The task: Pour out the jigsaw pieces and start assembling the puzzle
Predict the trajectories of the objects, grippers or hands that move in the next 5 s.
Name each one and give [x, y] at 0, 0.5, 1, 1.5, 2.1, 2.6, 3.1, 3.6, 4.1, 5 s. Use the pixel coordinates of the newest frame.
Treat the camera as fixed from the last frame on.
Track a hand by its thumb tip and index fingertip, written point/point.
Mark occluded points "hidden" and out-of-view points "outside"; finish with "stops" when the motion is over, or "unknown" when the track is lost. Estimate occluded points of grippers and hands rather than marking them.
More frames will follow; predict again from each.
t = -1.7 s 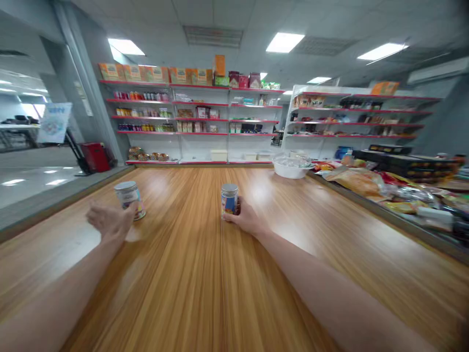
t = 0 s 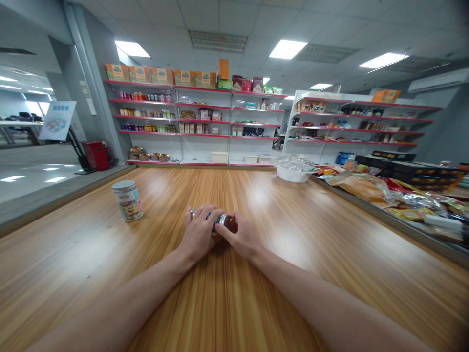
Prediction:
clear plastic puzzle jar: [210, 218] [216, 221] [215, 220] [213, 218] [216, 214] [225, 220] [229, 213] [227, 215] [228, 216] [232, 209]
round silver lid: [221, 222] [225, 221] [225, 221] [230, 218] [251, 215] [256, 216] stops
blue cartoon picture sheet: [208, 217] [215, 222] [215, 222] [213, 219] hidden hidden [229, 210] [227, 212] [228, 213] [232, 207]
pile of colorful jigsaw pieces: hidden hidden hidden hidden [214, 215] [223, 220] [226, 229] [224, 235] [225, 246] [225, 255]
left hand: [217, 229]/[225, 214] [223, 230]/[226, 214] [224, 228]/[225, 214] [222, 224]/[221, 211] [226, 223]/[219, 204] [235, 235]/[228, 210] [234, 239]/[227, 207] [232, 241]/[224, 223] [228, 249]/[232, 224] [213, 243]/[231, 224]
right hand: [217, 226]/[225, 223] [221, 229]/[225, 221] [224, 230]/[225, 210] [228, 227]/[228, 209] [254, 221]/[253, 206] [236, 208]/[229, 216] [234, 213]/[233, 206] [229, 218]/[234, 202] [230, 220]/[233, 204] [234, 215]/[240, 201]

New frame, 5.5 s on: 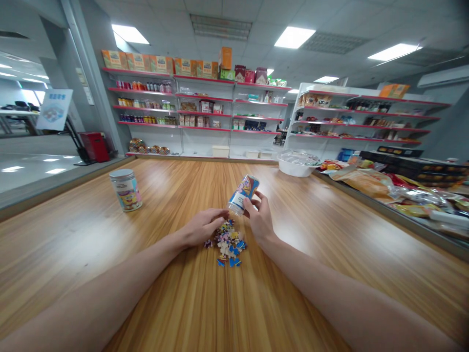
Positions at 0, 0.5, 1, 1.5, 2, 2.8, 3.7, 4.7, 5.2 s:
clear plastic puzzle jar: [243, 195] [243, 198] [230, 211] [221, 199] [214, 200] [222, 205] [224, 210] [220, 204] [219, 205]
blue cartoon picture sheet: [244, 193] [243, 192] [227, 208] [220, 199] [214, 200] [223, 205] [225, 210] [219, 204] [218, 205]
left hand: [225, 221]/[233, 215] [227, 223]/[231, 232] [221, 214]/[228, 197] [219, 211]/[213, 192] [208, 196]/[207, 193] [226, 215]/[227, 197] [224, 218]/[230, 205] [221, 212]/[224, 195] [221, 212]/[223, 201]
right hand: [245, 197]/[252, 191] [250, 194]/[245, 195] [234, 200]/[225, 210] [246, 212]/[238, 190] [233, 214]/[229, 201] [228, 211]/[224, 214] [231, 217]/[230, 224] [243, 210]/[237, 216] [242, 218]/[229, 201]

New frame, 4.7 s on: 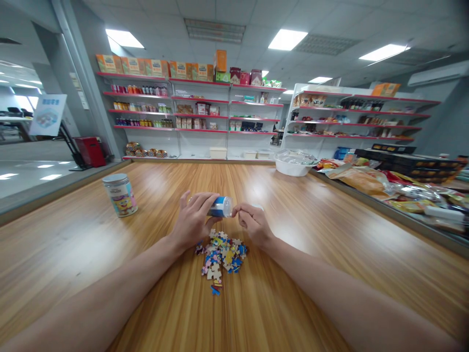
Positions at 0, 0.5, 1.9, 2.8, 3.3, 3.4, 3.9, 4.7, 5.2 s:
clear plastic puzzle jar: [217, 206] [216, 207] [219, 208] [222, 217] [223, 217] [223, 216] [220, 216] [216, 205] [216, 200]
blue cartoon picture sheet: [216, 206] [215, 207] [218, 208] [222, 217] [223, 217] [223, 216] [220, 216] [216, 205] [215, 200]
left hand: [218, 214]/[220, 197] [218, 214]/[219, 203] [221, 216]/[222, 204] [216, 222]/[226, 212] [216, 224]/[227, 212] [217, 224]/[226, 211] [222, 228]/[227, 208] [222, 215]/[219, 190] [213, 204]/[207, 196]
right hand: [240, 212]/[234, 217] [239, 219]/[225, 203] [231, 223]/[228, 216] [231, 225]/[229, 222] [234, 221]/[231, 224] [234, 222]/[231, 224] [233, 224]/[231, 225] [228, 214]/[223, 207] [231, 209]/[227, 212]

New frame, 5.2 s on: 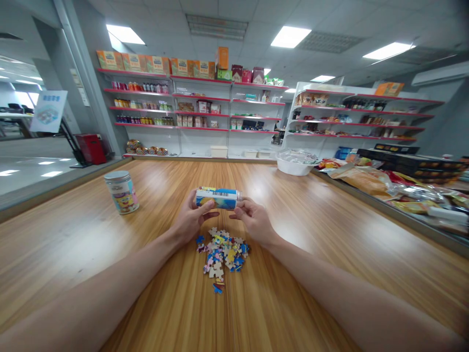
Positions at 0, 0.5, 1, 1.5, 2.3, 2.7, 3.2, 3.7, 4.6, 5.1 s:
clear plastic puzzle jar: [218, 198] [219, 200] [219, 199] [217, 199] [215, 205] [215, 201] [218, 206] [216, 208] [186, 184] [173, 176]
blue cartoon picture sheet: [217, 198] [218, 200] [218, 199] [217, 199] [215, 204] [215, 200] [218, 205] [216, 208] [229, 205] [227, 200]
left hand: [215, 202]/[209, 194] [215, 201]/[205, 188] [217, 199]/[207, 188] [217, 198]/[206, 189] [209, 197]/[205, 193] [205, 190]/[203, 194] [211, 196]/[207, 195] [208, 195]/[206, 197] [181, 186]/[172, 191] [177, 185]/[176, 192]
right hand: [233, 207]/[229, 211] [233, 207]/[229, 207] [233, 206]/[234, 207] [236, 207]/[229, 207] [237, 205]/[223, 214] [238, 201]/[227, 210] [238, 203]/[234, 214] [233, 216]/[228, 216] [246, 214]/[238, 210] [240, 206]/[237, 206]

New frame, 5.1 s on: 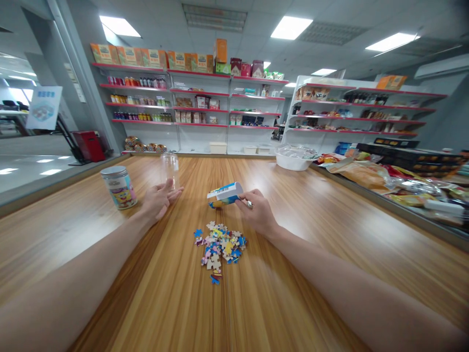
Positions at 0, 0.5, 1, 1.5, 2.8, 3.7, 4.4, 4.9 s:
clear plastic puzzle jar: [171, 171] [170, 176] [170, 182] stops
blue cartoon picture sheet: [225, 195] [224, 200] [221, 201] [214, 192] [234, 192] [220, 199] [220, 207] [218, 208]
pile of colorful jigsaw pieces: [221, 246] [221, 246] [221, 246] [221, 246] [221, 246] [221, 246] [221, 246] [221, 257]
right hand: [238, 201]/[236, 200] [237, 201]/[236, 202] [232, 206]/[231, 207] [238, 197]/[241, 193] [250, 191]/[248, 192] [238, 198]/[238, 202] [242, 207]/[238, 202] [234, 234]/[220, 231]

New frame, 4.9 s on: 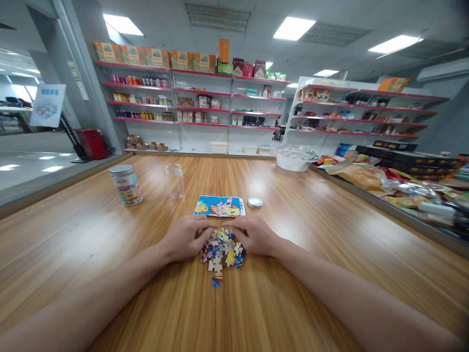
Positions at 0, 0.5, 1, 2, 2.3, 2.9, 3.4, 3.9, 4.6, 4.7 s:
pile of colorful jigsaw pieces: [223, 251] [222, 259] [224, 267] [221, 273] [221, 271] [219, 276] stops
left hand: [214, 230]/[219, 233] [219, 243]/[223, 240] [226, 253]/[222, 251] [219, 260]/[215, 258] [218, 248]/[213, 252] [212, 245]/[218, 243] [214, 237]/[210, 239] [211, 248]/[210, 249] [208, 260]/[206, 252] [210, 258]/[205, 251]
right hand: [235, 230]/[221, 228] [231, 236]/[223, 242] [231, 228]/[228, 231] [220, 251]/[229, 251] [227, 244]/[231, 249] [232, 243]/[226, 245] [231, 234]/[237, 242] [227, 254]/[216, 250] [223, 254]/[217, 258] [224, 252]/[219, 256]

